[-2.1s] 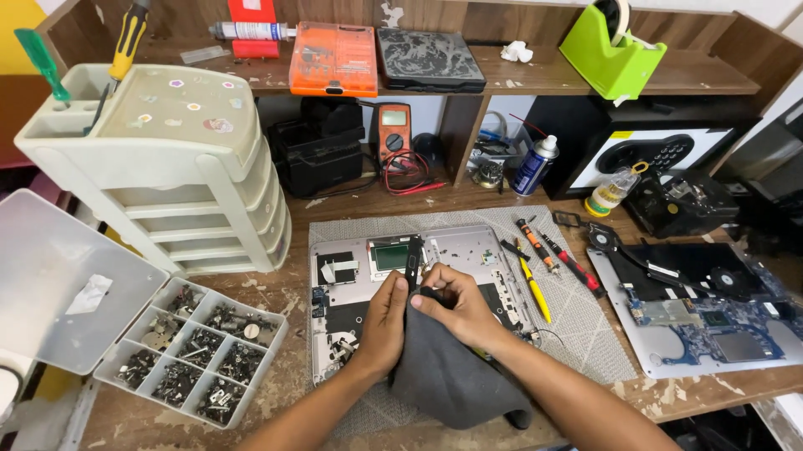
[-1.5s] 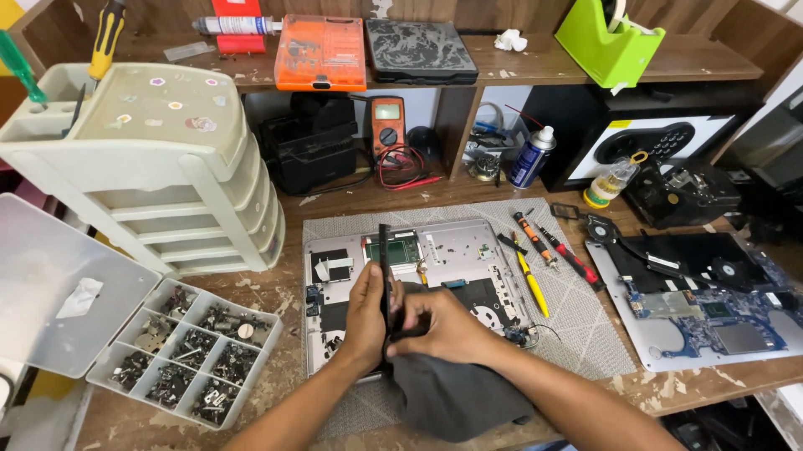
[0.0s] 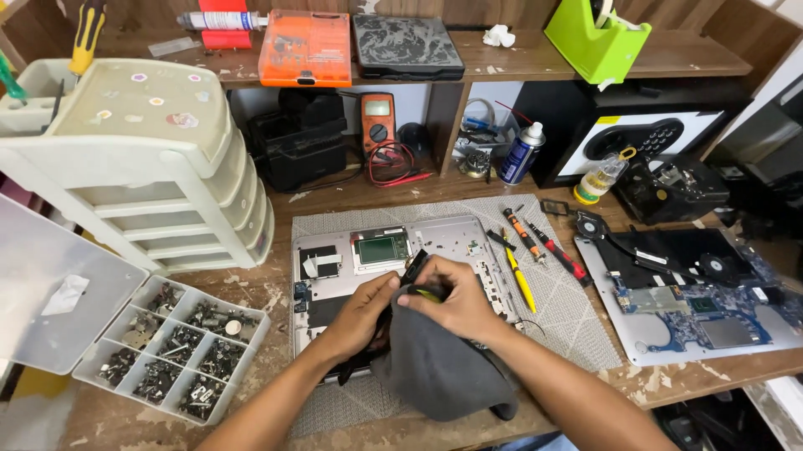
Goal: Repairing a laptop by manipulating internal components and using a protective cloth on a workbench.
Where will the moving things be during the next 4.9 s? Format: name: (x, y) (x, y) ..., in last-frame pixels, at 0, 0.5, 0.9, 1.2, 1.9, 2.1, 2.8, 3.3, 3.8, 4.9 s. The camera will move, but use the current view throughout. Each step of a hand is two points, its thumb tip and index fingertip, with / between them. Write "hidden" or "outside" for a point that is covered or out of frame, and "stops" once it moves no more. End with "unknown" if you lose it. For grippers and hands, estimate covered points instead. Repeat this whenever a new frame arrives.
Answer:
long black plastic laptop strip: (384, 313) (381, 314) (381, 313) (381, 313) (383, 318) (379, 322) (376, 338) (375, 329) (375, 334) (378, 316)
dark gray cloth: (443, 363) (440, 345) (442, 339) (443, 340) (450, 339) (448, 343) (451, 340) (448, 342) (448, 347) (443, 340)
black and yellow screwdriver: (428, 293) (449, 263) (453, 260) (450, 255) hidden hidden hidden hidden hidden hidden
left hand: (401, 270)/(400, 302) (405, 265)/(404, 306) (402, 269)/(401, 308) (405, 272)/(400, 313) (408, 286)/(404, 323) (408, 284)/(402, 321) (402, 301)/(426, 300) (405, 293)/(410, 322) (403, 299)/(420, 316) (402, 271)/(400, 307)
right hand: (401, 301)/(416, 291) (420, 264)/(414, 243) (428, 252)/(417, 239) (429, 251)/(415, 240) (439, 260)/(424, 266) (440, 271)/(423, 272) (437, 269)/(439, 282) (439, 270)/(423, 272) (440, 279)/(427, 285) (428, 271)/(422, 245)

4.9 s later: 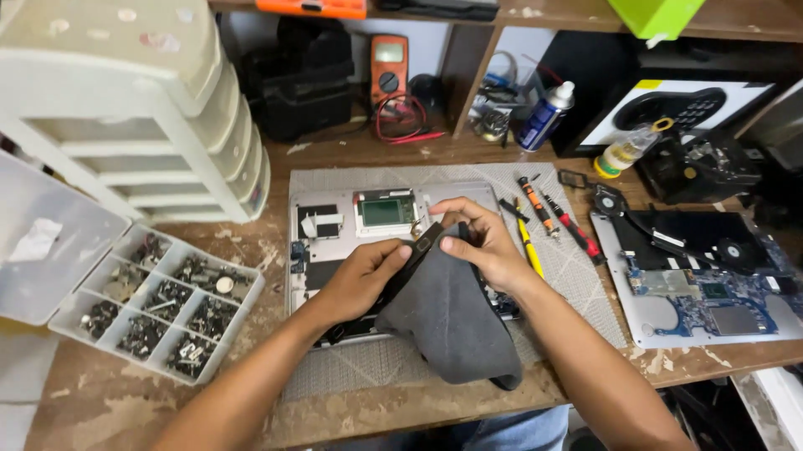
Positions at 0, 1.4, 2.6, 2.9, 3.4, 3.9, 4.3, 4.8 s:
dark gray cloth: (450, 316) (445, 320) (451, 332) (449, 322) (449, 312) (446, 320) stops
black and yellow screwdriver: hidden hidden (446, 256) (454, 242) (462, 232) (455, 245) stops
left hand: (412, 241)/(408, 279) (387, 235)/(395, 267) (408, 245)/(404, 281) (408, 245)/(405, 281) (406, 244)/(403, 279) (405, 244)/(403, 280) (400, 249)/(424, 272) (400, 247)/(428, 264)
right hand: (440, 242)/(434, 213) (430, 249)/(438, 237) (411, 272)/(426, 210) (424, 247)/(433, 208) (435, 232)/(433, 216) (426, 248)/(439, 227) (422, 258)/(439, 231) (422, 250)/(439, 230)

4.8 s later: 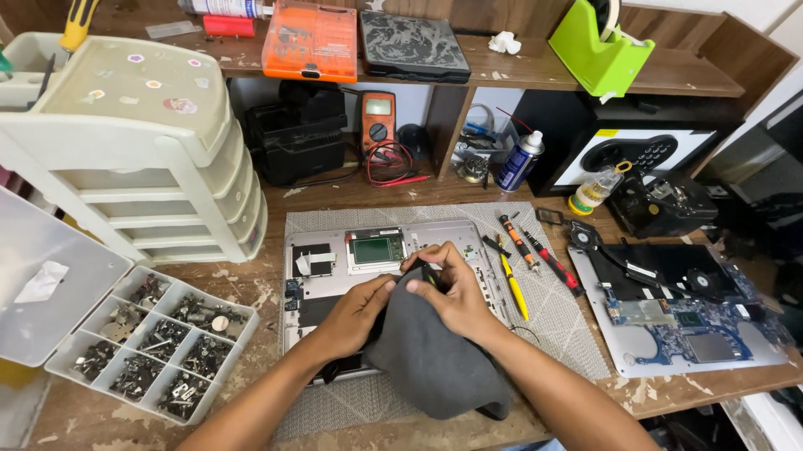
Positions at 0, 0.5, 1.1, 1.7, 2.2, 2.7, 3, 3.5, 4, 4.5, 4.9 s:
long black plastic laptop strip: (375, 319) (373, 318) (367, 290) (383, 304) (385, 302) (355, 275) (346, 260) (342, 254) (336, 253) (324, 252) (331, 254)
dark gray cloth: (432, 355) (433, 344) (433, 362) (434, 365) (435, 378) (433, 383) (433, 383) (431, 371) (434, 363) stops
black and yellow screwdriver: (435, 279) (440, 267) (426, 287) (426, 290) (415, 308) (406, 322) (405, 320) (410, 297) (411, 291) (424, 303) (423, 302)
left hand: (387, 281)/(414, 297) (389, 275)/(396, 310) (367, 259)/(379, 277) (392, 280)/(398, 294) (394, 278)/(401, 290) (339, 246)/(352, 253) (328, 242)/(338, 250) (341, 247)/(325, 239) (386, 274)/(335, 223) (361, 262)/(331, 230) (371, 266)/(341, 238)
right hand: (408, 283)/(423, 264) (417, 262)/(413, 251) (402, 295)/(410, 281) (401, 299)/(411, 286) (387, 325)/(401, 306) (382, 345)/(389, 322) (384, 337)/(393, 318) (391, 308)/(388, 277) (394, 294)/(387, 264) (410, 298)/(421, 303) (403, 292)/(424, 301)

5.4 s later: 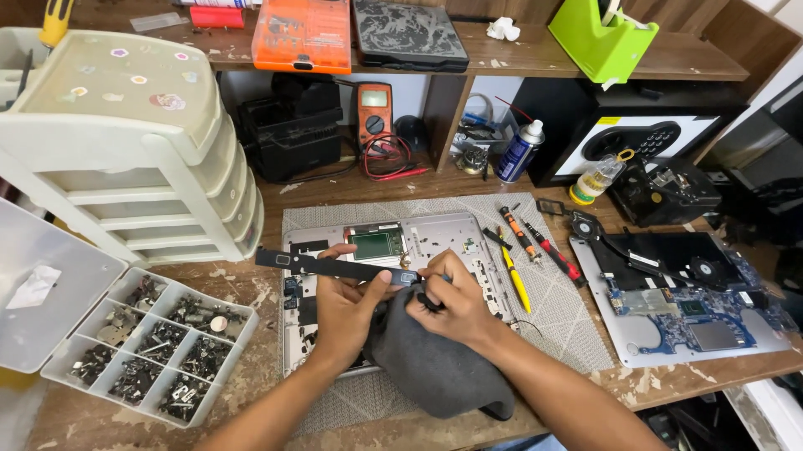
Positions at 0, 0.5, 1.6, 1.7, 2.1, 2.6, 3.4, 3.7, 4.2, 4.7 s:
long black plastic laptop strip: (336, 268) (337, 299) (336, 287) (335, 286) (332, 292) (336, 290) (331, 286) (331, 285) (325, 283) (330, 289)
black and yellow screwdriver: (428, 299) (434, 303) (447, 295) (447, 290) (436, 272) stops
left hand: (384, 278)/(355, 249) (409, 289)/(411, 277) (409, 289)/(399, 266) (404, 285)/(392, 271) (410, 295)/(384, 288) (407, 290)/(382, 288) (403, 281)/(391, 272) (401, 279)/(393, 276) (386, 269)/(381, 269) (404, 283)/(396, 281)
right hand: (422, 285)/(438, 306) (425, 289)/(446, 315) (431, 287)/(461, 302) (428, 291)/(453, 293) (413, 280)/(420, 276) (414, 280)/(430, 286) (420, 282)/(437, 285) (416, 281)/(436, 285) (419, 279)/(438, 280) (409, 282)/(426, 277)

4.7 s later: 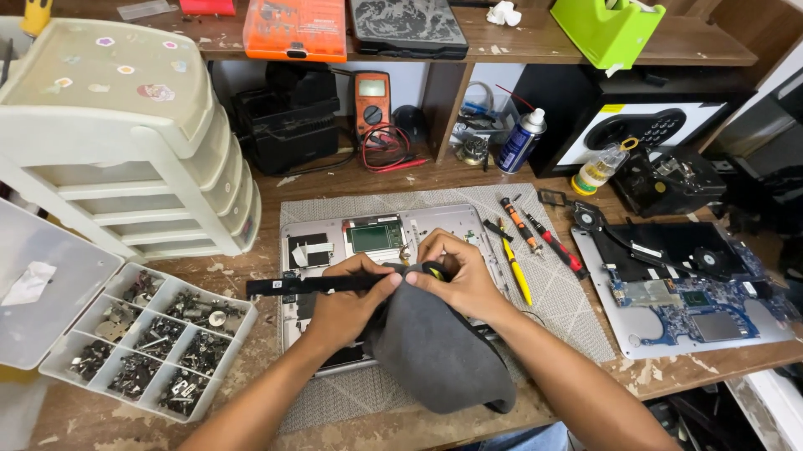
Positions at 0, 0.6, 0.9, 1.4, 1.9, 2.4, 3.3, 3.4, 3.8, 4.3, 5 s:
long black plastic laptop strip: (327, 283) (339, 275) (342, 282) (344, 283) (343, 277) (335, 267) (354, 257) (354, 258) (357, 264) (343, 253) (355, 262)
black and yellow screwdriver: (439, 268) (435, 264) (436, 263) (435, 268) (434, 271) (440, 263) (428, 272) (428, 272) (429, 275) (449, 266) (423, 281)
left hand: (403, 277)/(394, 275) (390, 265)/(394, 258) (392, 268)/(396, 267) (395, 272)/(399, 272) (390, 268)/(393, 268) (377, 259)/(385, 257) (378, 258)/(405, 254) (379, 260)/(405, 254) (384, 268)/(407, 261) (358, 252)/(386, 245) (377, 268)/(394, 272)
right hand: (408, 275)/(425, 270) (404, 277)/(406, 254) (407, 266)/(406, 259) (407, 278)/(408, 263) (405, 284)/(405, 263) (415, 265)/(413, 252) (403, 282)/(402, 272) (403, 279)/(404, 272) (406, 274)/(413, 280) (425, 262)/(432, 268) (397, 278)/(399, 276)

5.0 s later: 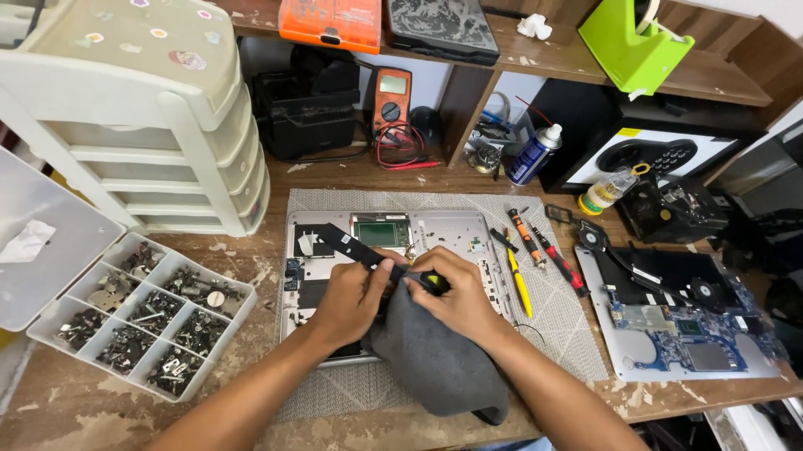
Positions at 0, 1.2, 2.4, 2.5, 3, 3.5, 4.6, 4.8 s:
long black plastic laptop strip: (365, 256) (367, 264) (375, 302) (376, 301) (371, 284) (360, 250) (403, 259) (410, 275)
dark gray cloth: (437, 355) (432, 356) (438, 359) (438, 359) (441, 349) (439, 361) (427, 368) (434, 355)
black and yellow screwdriver: (432, 282) (438, 279) (437, 278) (435, 277) (445, 268) (429, 294) (436, 294) (455, 280)
left hand: (387, 264)/(404, 270) (394, 268)/(404, 284) (411, 281)/(421, 269) (413, 283)/(422, 269) (400, 281)/(414, 277) (351, 236)/(377, 240) (394, 266)/(399, 291) (413, 275)/(417, 297)
right hand: (406, 277)/(408, 275) (409, 274)/(417, 272) (410, 275)/(412, 270) (411, 274)/(411, 271) (425, 260)/(425, 266) (401, 294)/(400, 292) (397, 294)/(414, 290) (419, 279)/(434, 276)

